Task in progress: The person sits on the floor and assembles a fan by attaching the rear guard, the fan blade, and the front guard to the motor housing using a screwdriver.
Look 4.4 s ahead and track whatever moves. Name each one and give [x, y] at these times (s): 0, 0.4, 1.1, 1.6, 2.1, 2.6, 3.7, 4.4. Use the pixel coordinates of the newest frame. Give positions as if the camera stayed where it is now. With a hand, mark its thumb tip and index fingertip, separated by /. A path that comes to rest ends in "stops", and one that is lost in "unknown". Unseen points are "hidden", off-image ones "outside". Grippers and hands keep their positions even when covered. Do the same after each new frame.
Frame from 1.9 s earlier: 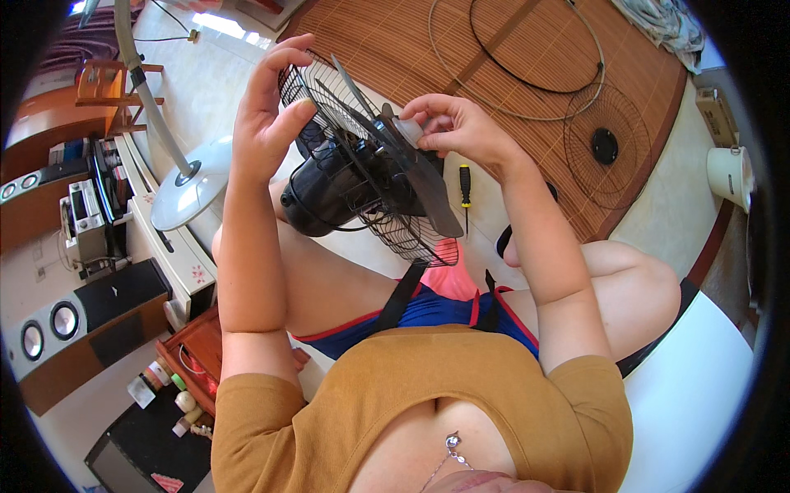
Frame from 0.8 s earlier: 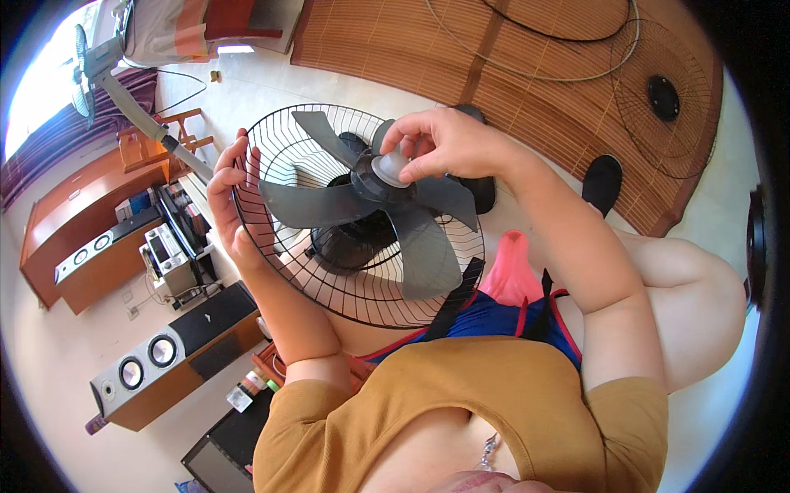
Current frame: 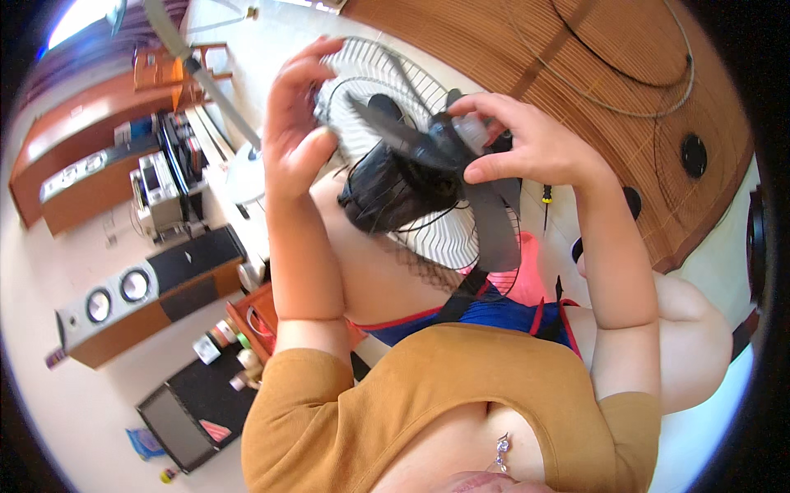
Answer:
black table fan: [413, 173] [419, 177] [463, 153] [472, 147] [418, 178] [431, 174] [430, 163] [432, 167]
left hand: [332, 130]/[331, 66] [377, 120]/[348, 68] [448, 90]/[405, 9] [436, 95]/[404, 19] [362, 112]/[350, 58] [350, 118]/[344, 63] [391, 200]/[373, 140] [353, 159]/[313, 103]
right hand: [472, 174]/[458, 121] [465, 149]/[469, 117] [503, 122]/[496, 93] [528, 113]/[524, 99] [493, 128]/[485, 108] [481, 134]/[481, 114] [464, 125]/[469, 116] [474, 141]/[460, 119]

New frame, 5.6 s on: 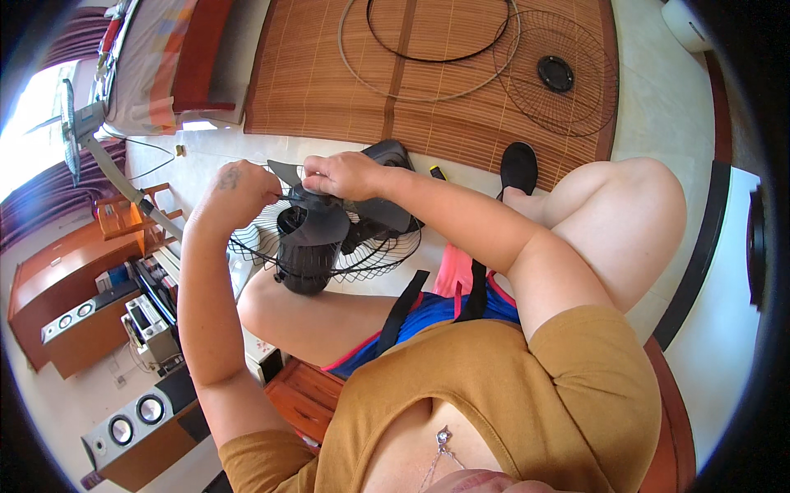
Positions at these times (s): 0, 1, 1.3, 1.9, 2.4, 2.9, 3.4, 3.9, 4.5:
black table fan: [323, 228] [310, 225] [315, 223] [317, 226] [317, 223] [313, 226] [289, 241] [287, 266] [281, 317]
front wire guard with black logo disc: [555, 74] [555, 74] [555, 74] [555, 74] [555, 74] outside outside [342, 26] [296, 277]
left hand: [270, 199]/[274, 193] [205, 220]/[207, 207] [209, 205]/[211, 188] [210, 212]/[214, 191] [205, 209]/[210, 191] [206, 206]/[216, 187] [221, 214]/[197, 190] [228, 276]/[199, 239] [233, 354]/[214, 326]
right hand: [306, 186]/[312, 179] [317, 187]/[312, 177] [312, 188]/[319, 181] [331, 158]/[330, 153] [516, 103]/[517, 90] outside outside [426, 59]/[416, 56] [353, 213]/[346, 216]

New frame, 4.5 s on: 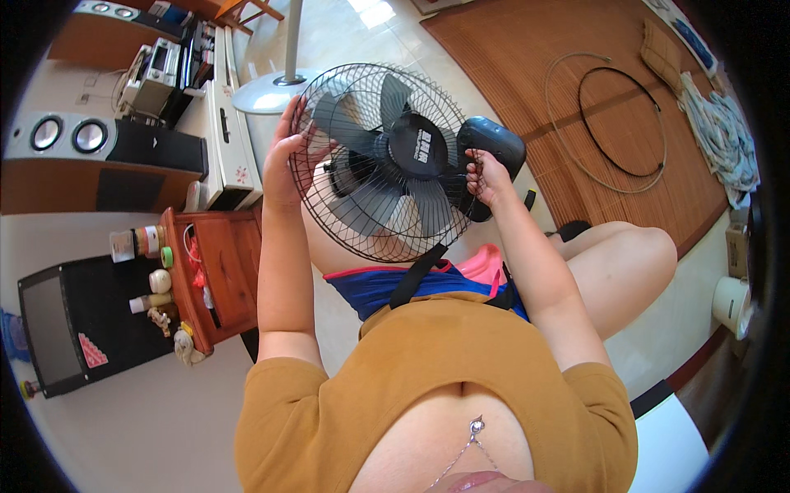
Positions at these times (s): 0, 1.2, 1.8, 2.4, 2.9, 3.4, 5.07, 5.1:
black table fan: [380, 158] [429, 173] [435, 162] [437, 147] [437, 151] [433, 147] [424, 154] [425, 154]
front wire guard with black logo disc: [417, 145] [443, 159] [449, 144] [460, 125] [457, 130] [453, 128] [426, 133] [427, 133]
left hand: [297, 138]/[299, 98] [355, 177]/[346, 157] [361, 157]/[349, 142] [360, 118]/[357, 105] [335, 139]/[346, 129] [336, 141]/[348, 128] [337, 143]/[336, 142] [338, 143]/[333, 144]
right hand: [475, 156]/[468, 152] [513, 130]/[496, 140] [518, 122]/[505, 134] [521, 120]/[510, 131] [523, 124]/[516, 128] [514, 123]/[511, 128] [494, 133]/[499, 123] [494, 133]/[499, 123]

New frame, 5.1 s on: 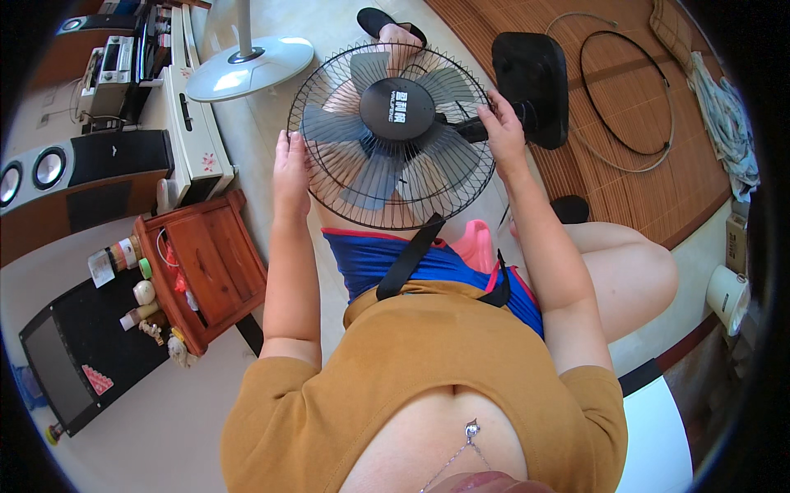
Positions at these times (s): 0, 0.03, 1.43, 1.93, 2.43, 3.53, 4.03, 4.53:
black table fan: [397, 133] [398, 133] [406, 159] [404, 157] [403, 157] [424, 153] [404, 161] [399, 161]
front wire guard with black logo disc: [397, 110] [398, 109] [419, 143] [419, 139] [416, 141] [393, 145] [355, 166] [352, 165]
left hand: [292, 133]/[294, 129] [293, 134]/[292, 130] [327, 196]/[305, 179] [314, 160]/[299, 136] [308, 158]/[295, 136] [277, 151]/[281, 140] [264, 161]/[278, 147] [255, 158]/[279, 144]
right hand: [480, 105]/[486, 92] [480, 106]/[486, 92] [492, 129]/[497, 109] [499, 128]/[502, 105] [493, 133]/[500, 112] [542, 107]/[538, 101] [589, 136]/[592, 126] [621, 106]/[618, 99]

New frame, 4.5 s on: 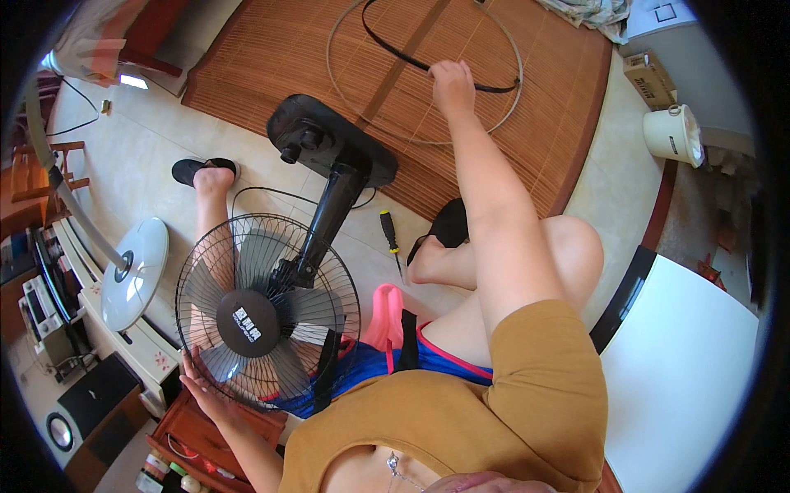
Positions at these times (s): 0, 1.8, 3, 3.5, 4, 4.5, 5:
black plastic guard ring: [442, 37] [236, 75] [285, 269] [264, 250] [303, 226] [253, 248] [242, 233]
left hand: [180, 376]/[187, 349] [169, 361]/[186, 373] [150, 399]/[156, 405] [183, 431]/[184, 418] [227, 434]/[227, 426] [190, 402]/[195, 399] [225, 407]/[210, 388]

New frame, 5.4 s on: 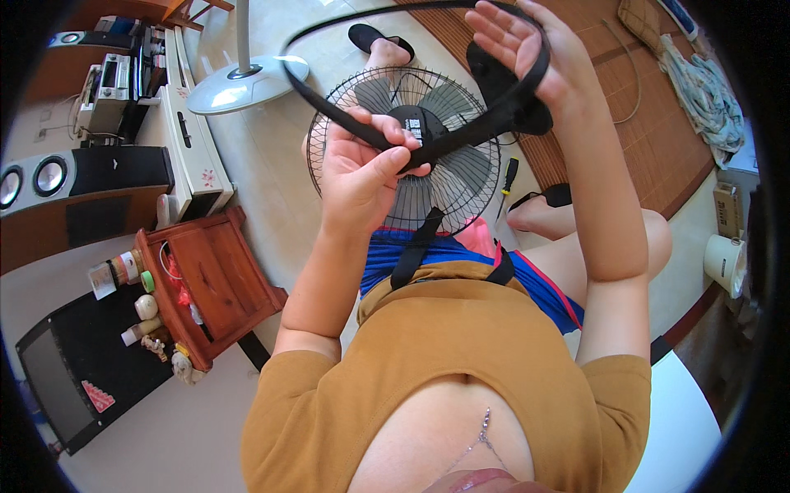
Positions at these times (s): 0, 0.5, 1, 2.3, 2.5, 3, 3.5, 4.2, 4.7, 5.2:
black plastic guard ring: [417, 76] [415, 89] [403, 156] [407, 163] [405, 161] [410, 161] [412, 159] [413, 159] [414, 159] [407, 161]
left hand: [402, 154]/[367, 115] [327, 166]/[327, 165] [327, 242]/[330, 240] [390, 246]/[397, 244] [393, 243]/[402, 239] [393, 239]/[397, 245] [373, 240]/[379, 243] [411, 240]/[411, 245] [416, 238]/[414, 240] [417, 244]/[415, 243]
right hand: [522, 1]/[489, 8] [543, 53]/[535, 49] [517, 118]/[512, 110] [494, 131]/[485, 125] [493, 131]/[483, 125] [491, 131]/[484, 124] [493, 120]/[489, 110] [492, 121]/[485, 118] [509, 146]/[500, 147] [503, 153]/[494, 149]

